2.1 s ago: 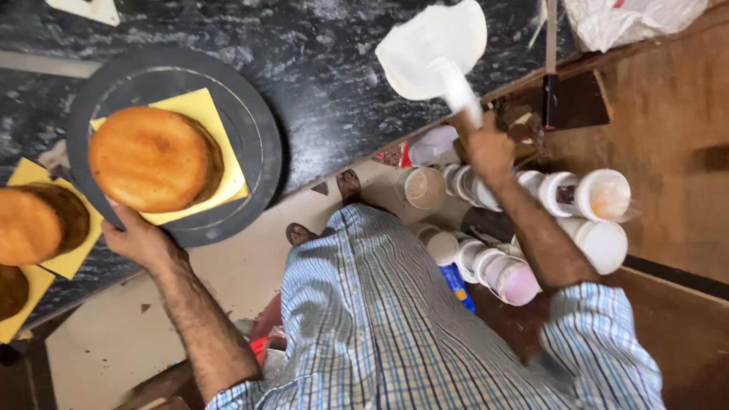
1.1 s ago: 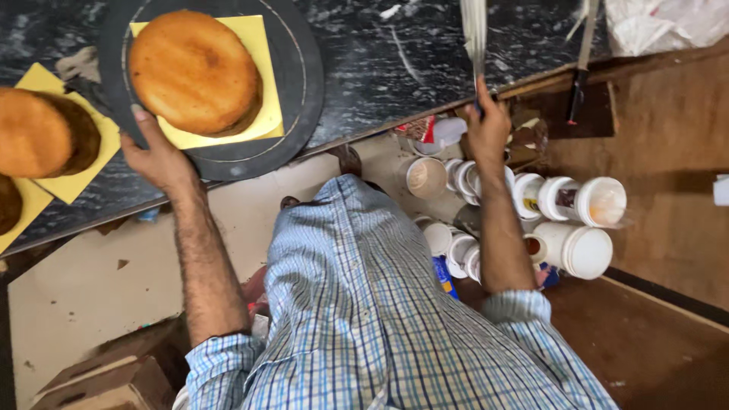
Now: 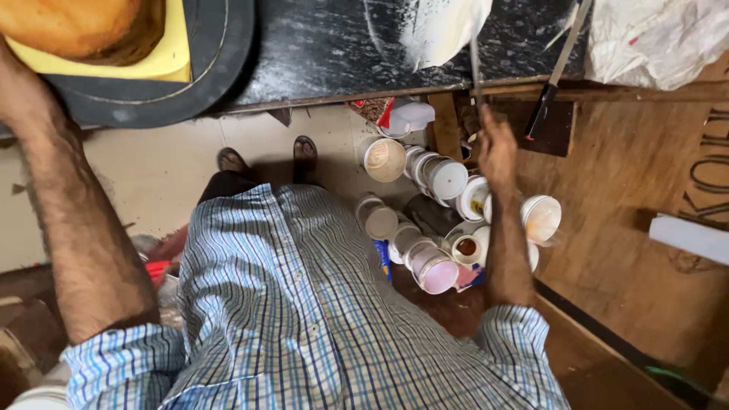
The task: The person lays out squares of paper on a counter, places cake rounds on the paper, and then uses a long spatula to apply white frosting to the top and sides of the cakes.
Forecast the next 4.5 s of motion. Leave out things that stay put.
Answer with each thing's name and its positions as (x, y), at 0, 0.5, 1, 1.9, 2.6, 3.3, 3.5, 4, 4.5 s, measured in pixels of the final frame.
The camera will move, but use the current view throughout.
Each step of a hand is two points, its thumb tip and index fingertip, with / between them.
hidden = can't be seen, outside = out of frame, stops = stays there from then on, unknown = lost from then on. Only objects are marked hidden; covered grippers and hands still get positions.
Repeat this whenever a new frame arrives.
long spatula with blue handle: (476, 80) (322, 36) (205, 45) (251, 29) (156, 49) (183, 62) (138, 93) (353, 83) (125, 30)
round dark cake turntable: (120, 17) outside outside (116, 10) outside (125, 10) (141, 8) (128, 3) outside
left hand: outside/(8, 20) outside (36, 10)/(44, 15) (123, 92)/(115, 80) (128, 98)/(129, 89) (62, 67)/(65, 62) (111, 78)/(108, 81) (91, 54)/(67, 54) (4, 8)/(24, 11)
right hand: (483, 132)/(484, 109) (343, 135)/(346, 88) (265, 119)/(234, 78) (296, 114)/(269, 69) (237, 133)/(203, 89) (244, 147)/(214, 100) (208, 172)/(182, 125) (357, 135)/(356, 99) (213, 109)/(173, 59)

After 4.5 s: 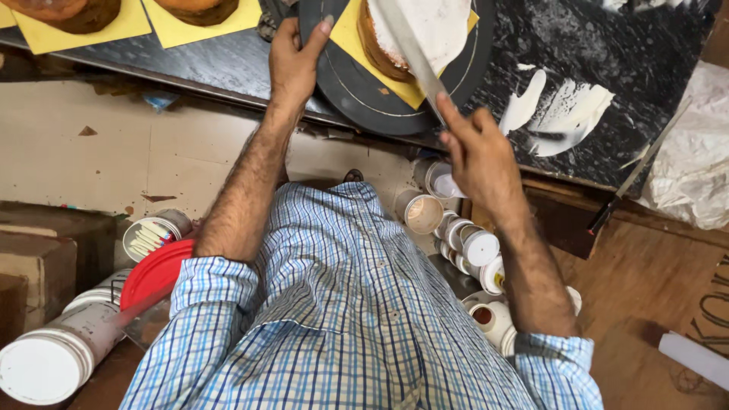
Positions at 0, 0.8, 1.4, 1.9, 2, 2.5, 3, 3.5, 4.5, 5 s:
long spatula with blue handle: (421, 68) outside (511, 12) (489, 75) (516, 95) (496, 141) (563, 11) outside (472, 42) (442, 69)
round dark cake turntable: (396, 41) (403, 27) (390, 28) (391, 42) (391, 44) (403, 39) (394, 34) (430, 22) (391, 35) (398, 33)
left hand: (326, 24)/(321, 27) (395, 85)/(395, 86) (352, 52)/(323, 44) unknown
right hand: (446, 136)/(444, 96) outside (616, 28)/outside (596, 82)/(530, 64) (626, 115)/(565, 96) (490, 173)/(507, 166) (592, 70)/(587, 37) outside (484, 100)/(486, 68) (469, 118)/(457, 83)

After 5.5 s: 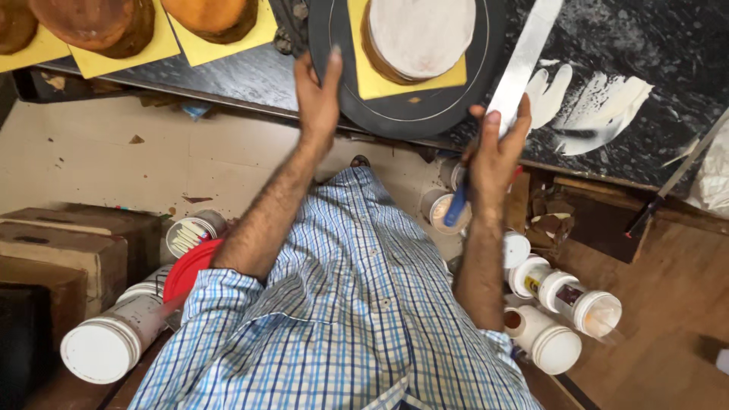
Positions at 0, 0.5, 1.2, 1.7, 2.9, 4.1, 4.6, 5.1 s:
long spatula with blue handle: (513, 85) (496, 56) (510, 32) stops
golden cake round on yellow paper square: (419, 32) (419, 32) (414, 38) (412, 38) (422, 46) (147, 20) outside hidden
left hand: (335, 56)/(321, 52) (361, 81)/(321, 57) (332, 51)/(324, 33) (347, 87)/(316, 68) (406, 137)/(358, 27) (177, 166)/(203, 135) outside unknown
right hand: (492, 117)/(521, 96) (483, 84)/(515, 75) (500, 80)/(522, 54) (514, 67)/(512, 34) (498, 102)/(518, 75) (437, 66)/(447, 35) (409, 57)/(440, 48) outside

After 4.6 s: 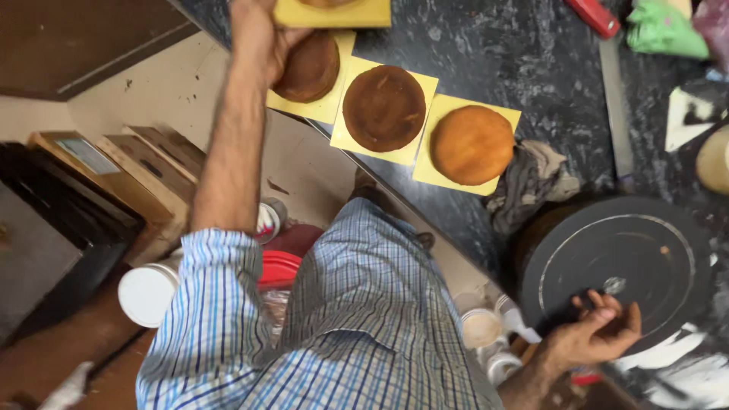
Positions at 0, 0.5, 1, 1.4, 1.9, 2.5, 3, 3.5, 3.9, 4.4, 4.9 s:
long spatula with blue handle: outside outside outside outside (695, 380) (669, 408) outside (652, 405) (668, 400) outside outside
round dark cake turntable: (615, 282) (615, 282) (615, 282) (615, 282) (615, 282) (615, 282) (609, 278) (604, 280) (607, 278) (591, 263) (560, 253)
reddish-brown cake round on yellow paper square: (305, 66) (305, 66) (286, 47) (313, 95) (609, 276) (638, 316) stops
right hand: (609, 304)/(633, 305) (525, 181)/(551, 165) (554, 171)/(553, 182) (528, 336)/(527, 328) (596, 365)/(638, 364) (583, 403)/(587, 400) outside (594, 399)/(603, 389) (583, 376)/(616, 373) outside/(610, 409) outside/(595, 400)

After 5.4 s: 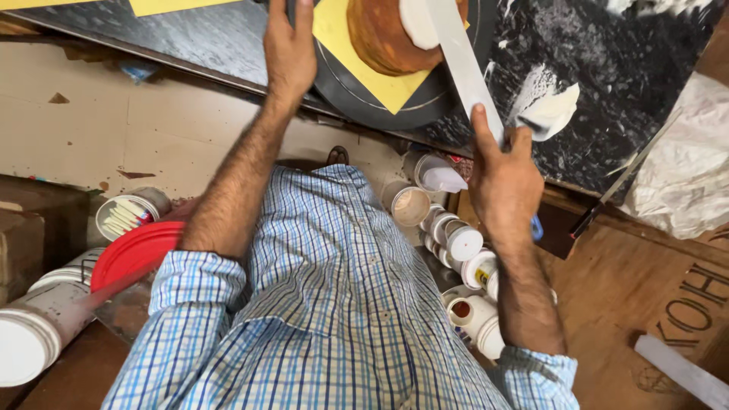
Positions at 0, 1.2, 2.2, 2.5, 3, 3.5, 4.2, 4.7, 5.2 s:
long spatula with blue handle: (469, 77) (476, 90) (461, 97) (468, 96) (491, 104) (511, 111) (460, 29) (460, 75) (561, 93)
round dark cake turntable: (393, 32) (388, 38) (388, 38) (389, 41) (390, 30) (400, 22) (417, 3) (398, 25) (384, 30)
left hand: outside (338, 75)/(319, 62) (311, 44)/(294, 32) (367, 123)/(352, 118) (340, 64)/(329, 53) (355, 63)/(352, 57) (331, 12)/outside (353, 87)/(323, 69) (327, 64)/(318, 31)
right hand: (479, 155)/(477, 114) (475, 158)/(478, 120) (459, 166)/(466, 131) (466, 160)/(467, 126) (427, 164)/(439, 125) (496, 170)/(497, 147) (549, 35)/(490, 11) (550, 88)/(500, 68) (539, 173)/(552, 136)

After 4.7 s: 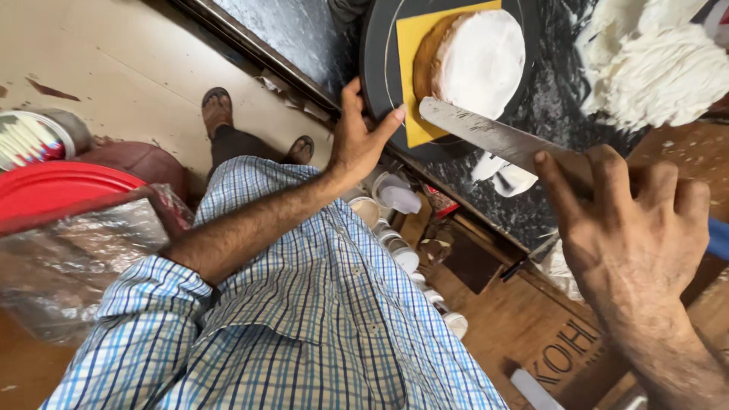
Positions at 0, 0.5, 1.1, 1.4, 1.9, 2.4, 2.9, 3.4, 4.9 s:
long spatula with blue handle: (513, 145) (549, 170) (552, 124) (488, 111) (472, 129) (550, 50) (520, 112) (590, 139) (510, 96)
round dark cake turntable: (450, 68) (431, 65) (439, 58) (437, 61) (436, 63) (455, 63) (460, 65) (440, 54) (458, 82)
left hand: (398, 111)/(370, 81) (381, 80)/(382, 46) (402, 54)/(357, 4) (400, 42)/(372, 4) (402, 110)/(384, 90) (413, 108)/(389, 82) (410, 79)/(374, 45) (403, 62)/(374, 33) unknown
right hand: (588, 187)/(556, 156) (512, 229)/(532, 202) (516, 185)/(543, 159) (485, 173)/(497, 145) (453, 193)/(471, 164) (598, 112)/(592, 89) (574, 138)/(556, 110) (556, 175)/(552, 160) (520, 106)/(510, 103)

